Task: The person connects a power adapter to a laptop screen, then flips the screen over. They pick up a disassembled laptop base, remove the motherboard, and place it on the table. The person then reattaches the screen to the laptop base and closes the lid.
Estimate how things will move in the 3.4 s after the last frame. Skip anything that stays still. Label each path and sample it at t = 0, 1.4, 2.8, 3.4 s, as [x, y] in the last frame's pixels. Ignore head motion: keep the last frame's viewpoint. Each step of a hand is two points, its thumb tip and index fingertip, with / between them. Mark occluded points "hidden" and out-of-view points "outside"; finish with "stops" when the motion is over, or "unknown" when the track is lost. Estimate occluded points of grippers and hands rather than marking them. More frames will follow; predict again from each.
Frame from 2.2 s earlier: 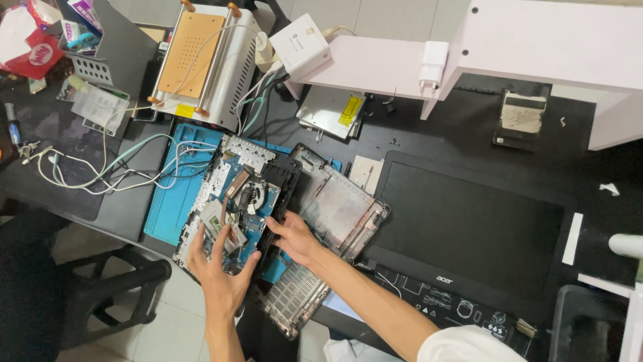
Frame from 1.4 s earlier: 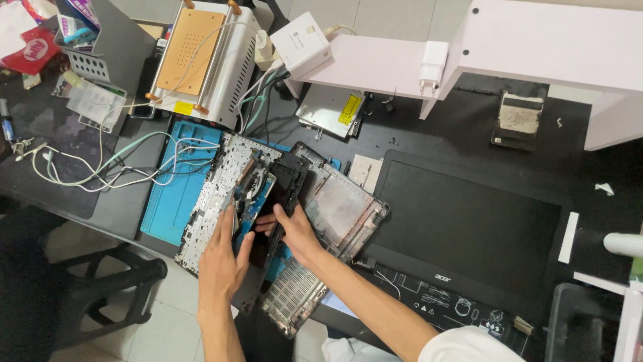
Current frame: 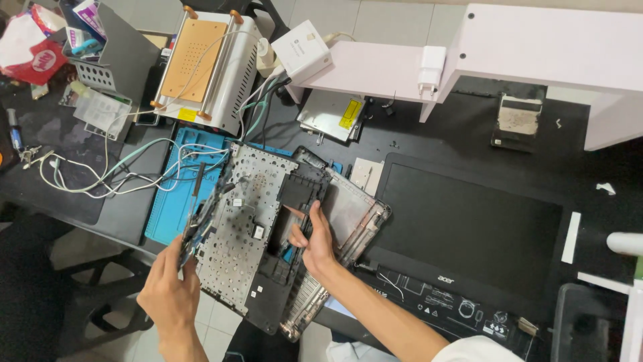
blue motherboard with fan: [199, 221] [313, 227] [317, 233] [313, 257]
laptop keyboard top case: [256, 231] [450, 270] [457, 278] [481, 282]
left hand: [190, 257]/[181, 236] [282, 263]/[292, 228] [360, 220]/[355, 213] [356, 296]/[373, 236]
right hand: [318, 202]/[297, 208] [569, 284]/[531, 262] [577, 308]/[532, 280] outside

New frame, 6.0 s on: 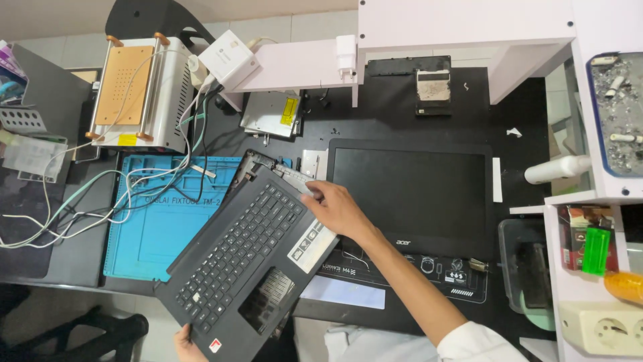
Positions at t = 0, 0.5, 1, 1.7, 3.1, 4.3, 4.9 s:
blue motherboard with fan: [255, 236] [255, 236] [255, 236] [255, 236] [255, 236] [268, 216] [266, 224]
laptop keyboard top case: [249, 263] [194, 268] [291, 255] [393, 233] [411, 221] [421, 215] [421, 215]
right hand: [303, 198]/[308, 185] [283, 208]/[277, 180] [367, 158]/[328, 133] [513, 190]/[480, 160] [453, 163]/[477, 140] [295, 231]/[303, 197] [301, 223]/[301, 196]

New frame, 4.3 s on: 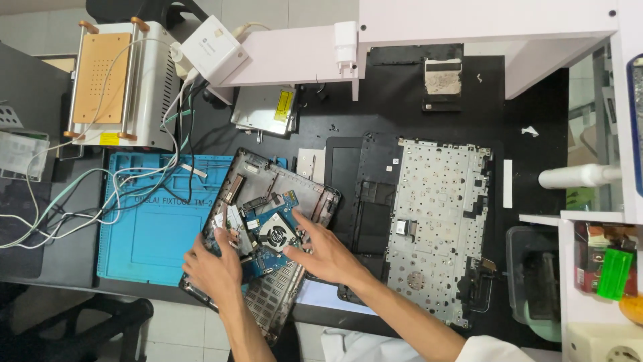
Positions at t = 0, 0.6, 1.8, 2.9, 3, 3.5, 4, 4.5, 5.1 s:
blue motherboard with fan: [257, 234] [256, 242] [429, 224] [421, 225] stops
left hand: [223, 231]/[199, 236] [216, 232]/[210, 243] [388, 229]/[374, 225] [356, 204]/[362, 180] [355, 195]/[347, 177] [358, 179]/[349, 161] [373, 200]/[365, 183] [367, 236]/[351, 217] [360, 232]/[348, 215]
right hand: [287, 249]/[296, 209] [292, 241]/[293, 210] [453, 198]/[465, 173] [448, 201]/[465, 181] [450, 203]/[466, 182] [472, 216]/[483, 201] [483, 244]/[506, 222] [478, 244]/[494, 221] [482, 237]/[481, 225]

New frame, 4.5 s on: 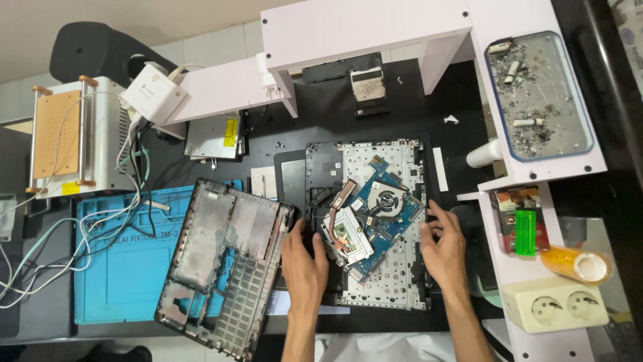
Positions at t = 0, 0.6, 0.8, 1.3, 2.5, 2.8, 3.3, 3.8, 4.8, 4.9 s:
blue motherboard with fan: [369, 220] [369, 220] [372, 222] [376, 215] [352, 223] [322, 251] [242, 295] [200, 313] [141, 321] [144, 314]
laptop keyboard top case: [368, 223] [370, 226] [368, 225] [367, 218] [344, 221] [319, 254] [249, 292] [204, 312] [146, 327] [149, 320]
laptop bottom case: [225, 267] [225, 267] [225, 267] [225, 267] [225, 267] [225, 267] [217, 245] [222, 250] [313, 198] [322, 204]
left hand: [314, 236]/[299, 221] [308, 233]/[297, 219] [312, 235]/[298, 221] [309, 223]/[301, 208] [284, 227]/[279, 210] [255, 270]/[251, 253] [189, 342]/[184, 327] outside/[156, 361] outside outside
right hand: [421, 226]/[432, 203] [428, 220]/[427, 209] [427, 216]/[425, 210] [431, 209]/[428, 201] [408, 210]/[401, 194] [377, 221]/[368, 209] [295, 227]/[292, 210] [278, 220]/[283, 210] [414, 206]/[412, 190] [426, 214]/[426, 198]

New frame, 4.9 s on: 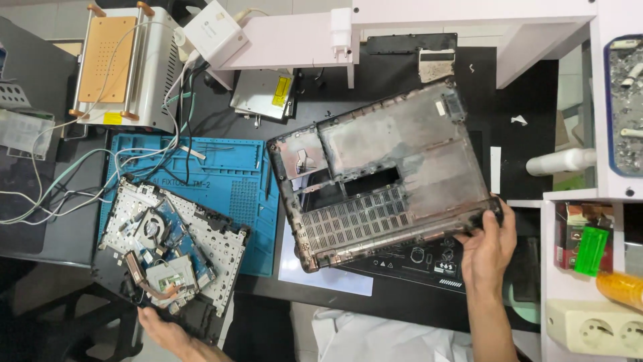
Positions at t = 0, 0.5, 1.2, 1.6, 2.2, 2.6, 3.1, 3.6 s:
blue motherboard with fan: [166, 255] [180, 239] [186, 230] [191, 229] stops
laptop keyboard top case: [171, 261] [183, 242] [190, 236] stops
laptop bottom case: [380, 181] [380, 184] [384, 192] [375, 205] [364, 242] [349, 227] [348, 204] [347, 239]
left hand: [146, 339]/[142, 329] [161, 287]/[154, 280] [174, 280]/[170, 283] [168, 273]/[160, 271] [274, 237]/[280, 228] [260, 243]/[269, 235] [288, 264]/[294, 255] [251, 253]/[274, 235]
right hand: [487, 213]/[488, 196] [492, 220]/[493, 205] [489, 223]/[490, 210] [488, 219]/[482, 207] [487, 215]/[470, 211] [461, 210]/[445, 203] [414, 239]/[412, 218] [439, 240]/[418, 220]

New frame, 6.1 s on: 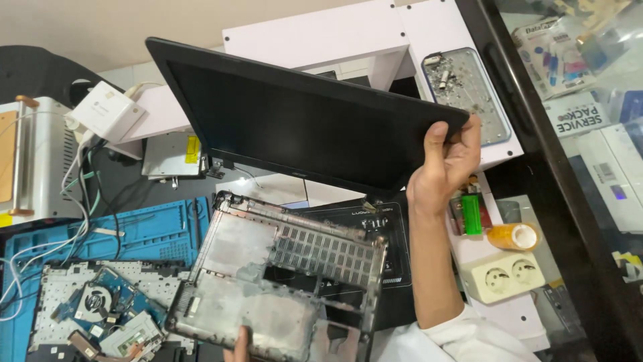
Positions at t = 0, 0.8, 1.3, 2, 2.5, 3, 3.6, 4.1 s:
laptop bottom case: [278, 279] [304, 258] [311, 258] [315, 264] [201, 282] [189, 257] [215, 215] [205, 208]
black Acer laptop screen: [306, 123] [317, 139] [312, 144] [309, 134] [322, 147] [325, 227] [318, 287] [323, 283]
left hand: [254, 335]/[247, 325] [285, 307]/[272, 292] [283, 305]/[280, 297] [286, 313]/[288, 308] [181, 345]/[178, 340] [175, 313]/[179, 313] [196, 265]/[198, 276] [181, 257]/[191, 265]
right hand: [437, 121]/[441, 122] [425, 131]/[430, 132] [418, 133]/[423, 134] [434, 134]/[439, 136] [454, 164]/[456, 164] [432, 212]/[438, 204] [414, 232]/[412, 219] [415, 230]/[411, 218]

